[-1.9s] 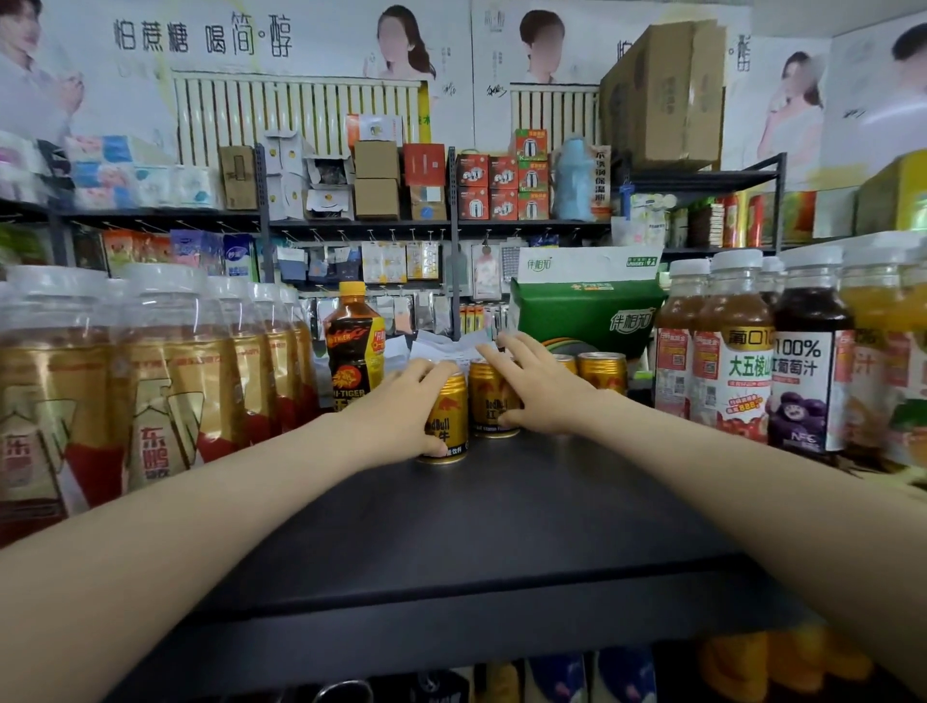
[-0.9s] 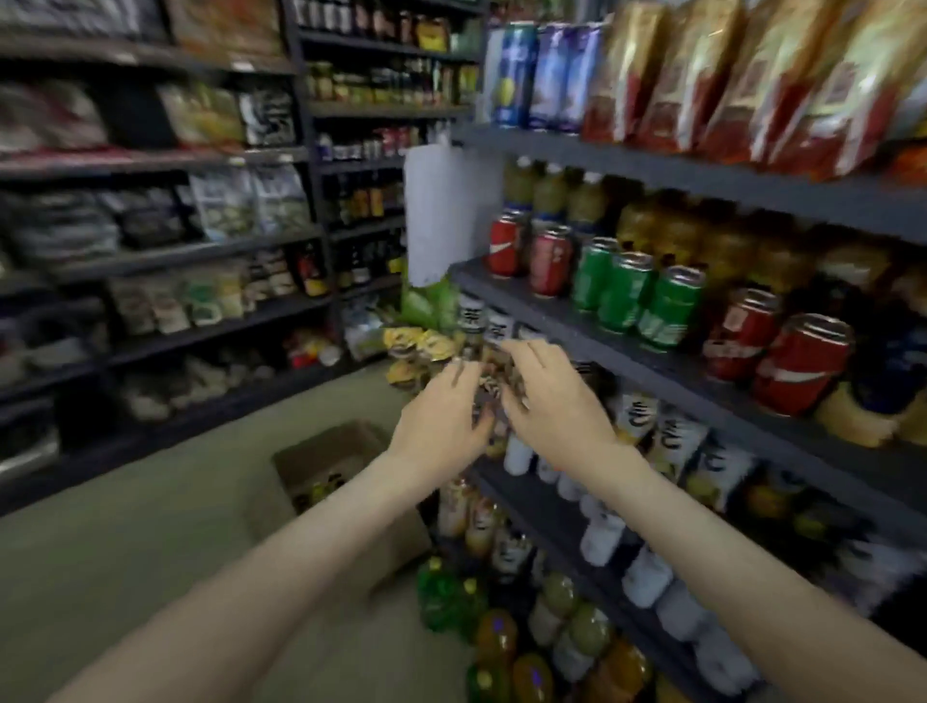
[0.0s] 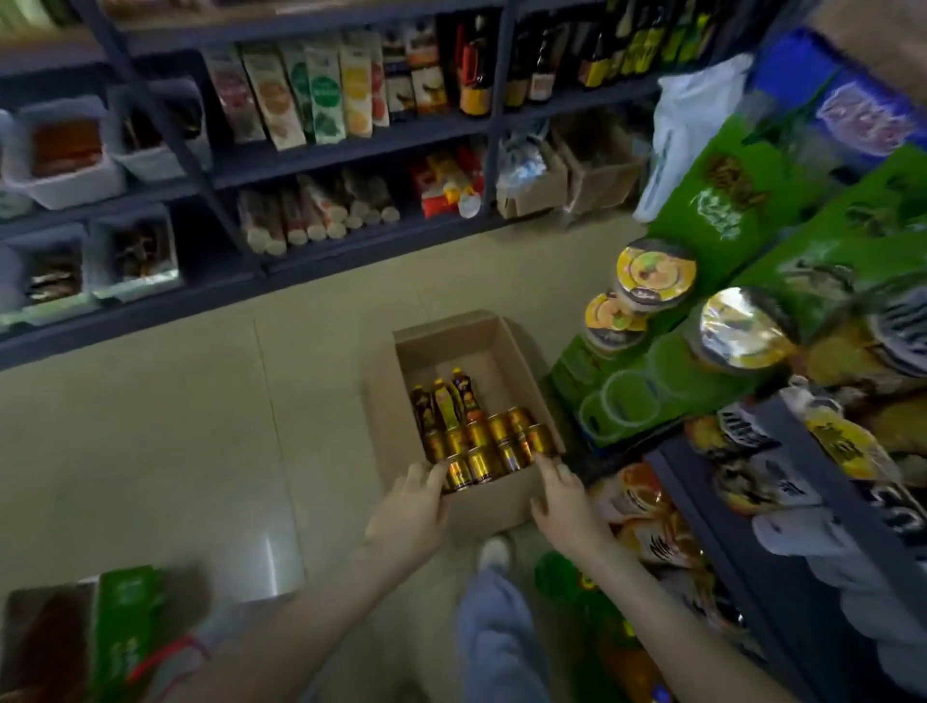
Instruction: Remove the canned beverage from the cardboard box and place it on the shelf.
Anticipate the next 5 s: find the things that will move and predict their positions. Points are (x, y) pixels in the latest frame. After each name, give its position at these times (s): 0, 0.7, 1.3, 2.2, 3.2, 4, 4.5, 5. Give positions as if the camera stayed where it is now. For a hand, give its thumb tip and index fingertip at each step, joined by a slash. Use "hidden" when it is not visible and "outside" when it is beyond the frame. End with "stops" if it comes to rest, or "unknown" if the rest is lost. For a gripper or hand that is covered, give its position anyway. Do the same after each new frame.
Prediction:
gold Red Bull can: (485, 462) (472, 445) (456, 434) (419, 392) hidden hidden hidden hidden
gold Red Bull can: (458, 473) (458, 473) (460, 451) (463, 408) hidden hidden hidden hidden
left hand: (447, 499)/(444, 460) (450, 475)/(447, 453) (470, 456)/(449, 423) (434, 415)/(417, 381) unknown
right hand: (534, 497)/(536, 443) (470, 464)/(473, 439) (455, 453)/(468, 426) (455, 410)/(475, 380) unknown

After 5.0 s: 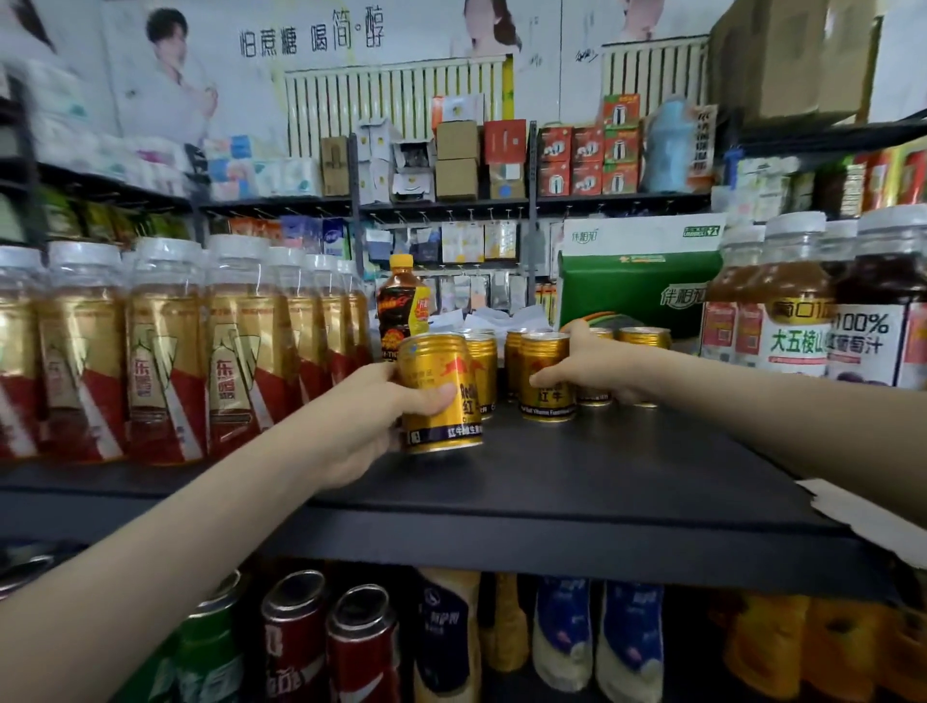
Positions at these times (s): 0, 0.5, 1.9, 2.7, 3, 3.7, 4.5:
gold Red Bull can: (439, 391) (460, 400) (595, 376) (580, 374) (503, 397) hidden hidden
gold Red Bull can: (546, 375) (535, 377) (538, 378) (531, 380) (426, 399) hidden hidden
left hand: (462, 397)/(458, 378) (491, 414)/(472, 379) (554, 399)/(556, 329) (539, 388)/(528, 343) (425, 479)/(417, 414) unknown
right hand: (520, 380)/(557, 337) (509, 371)/(558, 340) (571, 404)/(594, 334) (581, 403)/(580, 347) (450, 498)/(443, 422) unknown

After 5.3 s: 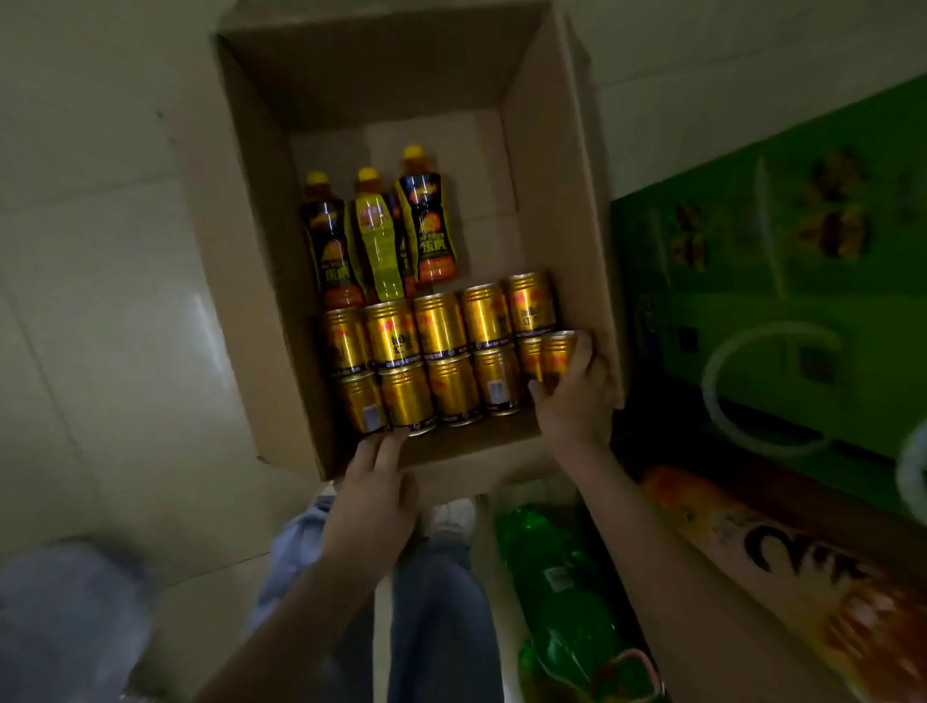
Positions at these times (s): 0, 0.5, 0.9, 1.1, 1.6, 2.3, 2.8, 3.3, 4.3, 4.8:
gold Red Bull can: (563, 358) (501, 358) (340, 354) (321, 365) (352, 382) hidden hidden hidden hidden hidden
left hand: (403, 481)/(404, 425) (422, 398)/(422, 353) (369, 343)/(328, 301) (337, 350)/(312, 311) (368, 370)/(335, 325) unknown
right hand: (534, 381)/(588, 331) (477, 389)/(517, 320) (378, 354)/(403, 298) (462, 345)/(480, 271) (469, 327)/(481, 281) unknown

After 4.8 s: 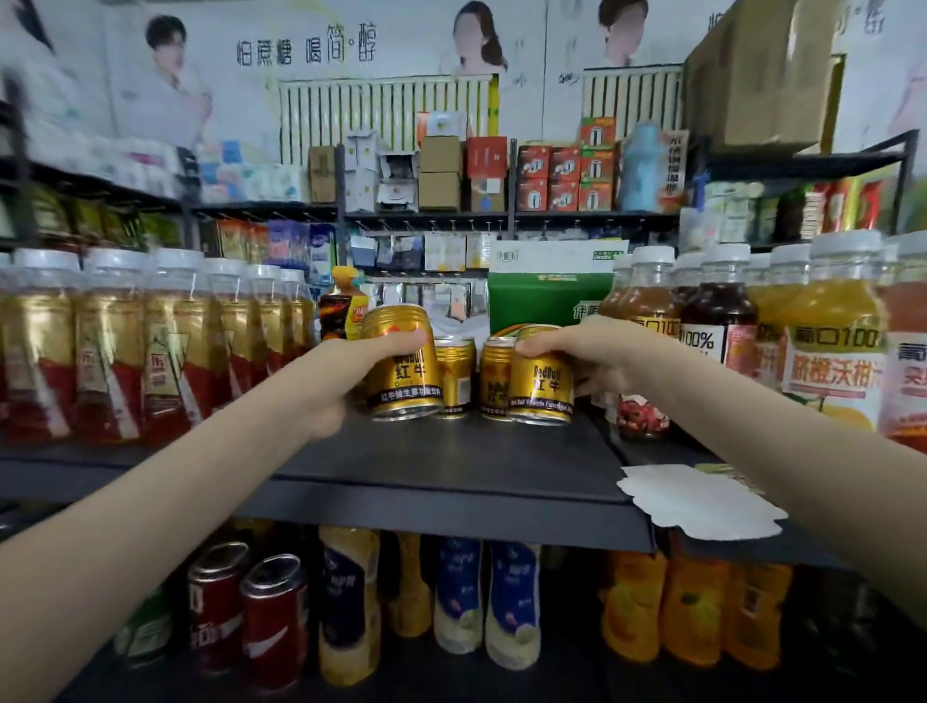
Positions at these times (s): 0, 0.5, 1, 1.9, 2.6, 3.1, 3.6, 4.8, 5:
gold Red Bull can: (401, 362) (390, 379) (381, 394) (355, 386) (360, 388) (296, 413) hidden hidden hidden
gold Red Bull can: (542, 375) (557, 381) (553, 381) (561, 373) (561, 373) (561, 373) hidden hidden hidden
left hand: (434, 341)/(413, 342) (419, 375)/(410, 354) (412, 390)/(388, 305) (367, 392)/(389, 342) (377, 394)/(394, 334) (243, 463)/(238, 402) outside outside outside
right hand: (512, 356)/(533, 352) (533, 373)/(559, 356) (546, 415)/(544, 335) (441, 391)/(424, 331) (437, 400)/(427, 323) (297, 479)/(297, 390) outside outside outside

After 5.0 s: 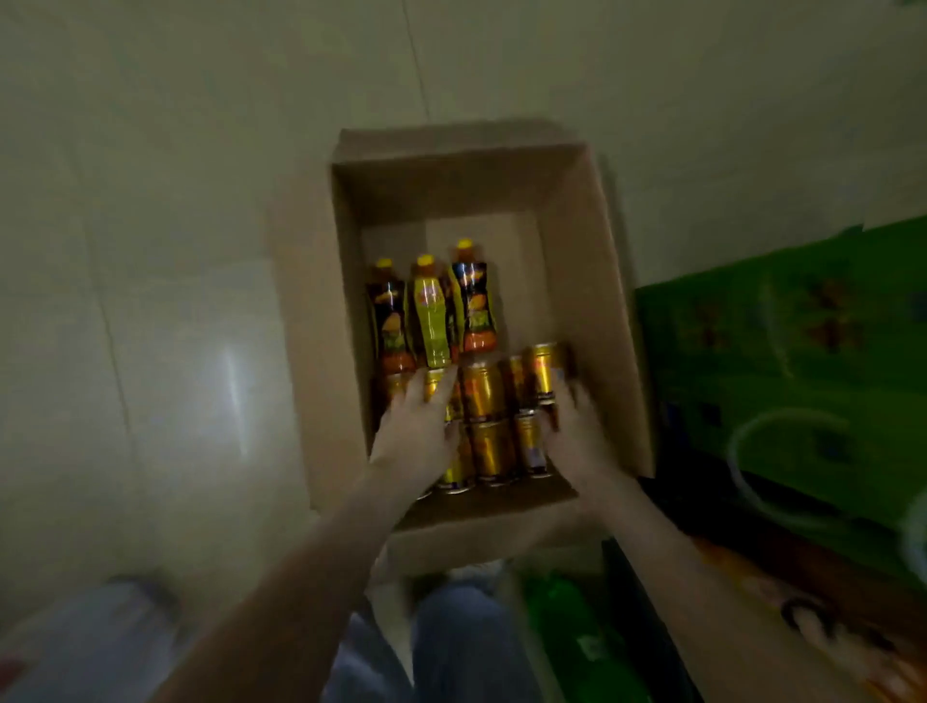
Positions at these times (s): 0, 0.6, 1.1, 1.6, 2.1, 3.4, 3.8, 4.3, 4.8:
gold Red Bull can: (546, 371) (512, 377) (382, 390) (438, 397) hidden hidden hidden hidden hidden
gold Red Bull can: (482, 390) (482, 390) (479, 384) (554, 407) hidden hidden hidden hidden hidden
left hand: (456, 416)/(450, 355) (489, 388)/(469, 348) (381, 368)/(383, 350) (455, 346)/(433, 327) unknown
right hand: (538, 406)/(554, 359) (498, 382)/(533, 328) (452, 388)/(493, 352) (549, 380)/(586, 333) unknown

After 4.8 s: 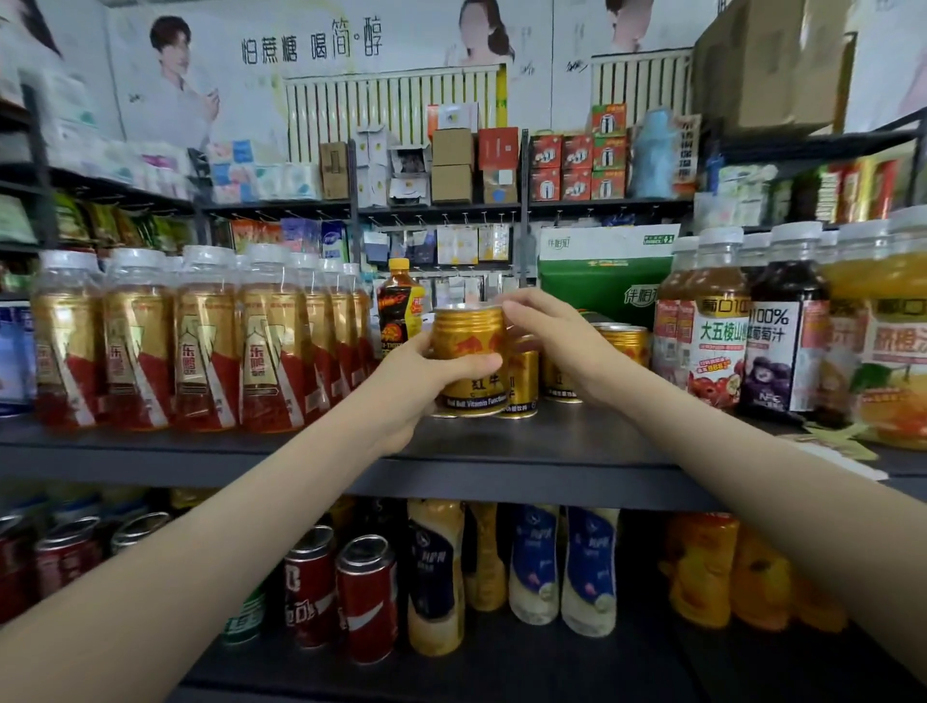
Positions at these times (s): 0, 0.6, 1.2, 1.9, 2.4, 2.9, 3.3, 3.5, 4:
gold Red Bull can: (469, 358) (581, 376) (573, 373) (562, 399) hidden hidden hidden hidden hidden
gold Red Bull can: (520, 378) (511, 374) (511, 375) (487, 408) hidden hidden hidden hidden hidden
left hand: (505, 363)/(485, 331) (521, 390)/(515, 318) (520, 382)/(511, 324) (482, 481)/(473, 442) outside outside unknown
right hand: (497, 308)/(488, 305) (564, 367)/(573, 347) (554, 361)/(590, 337) (510, 471)/(515, 414) outside outside outside outside outside

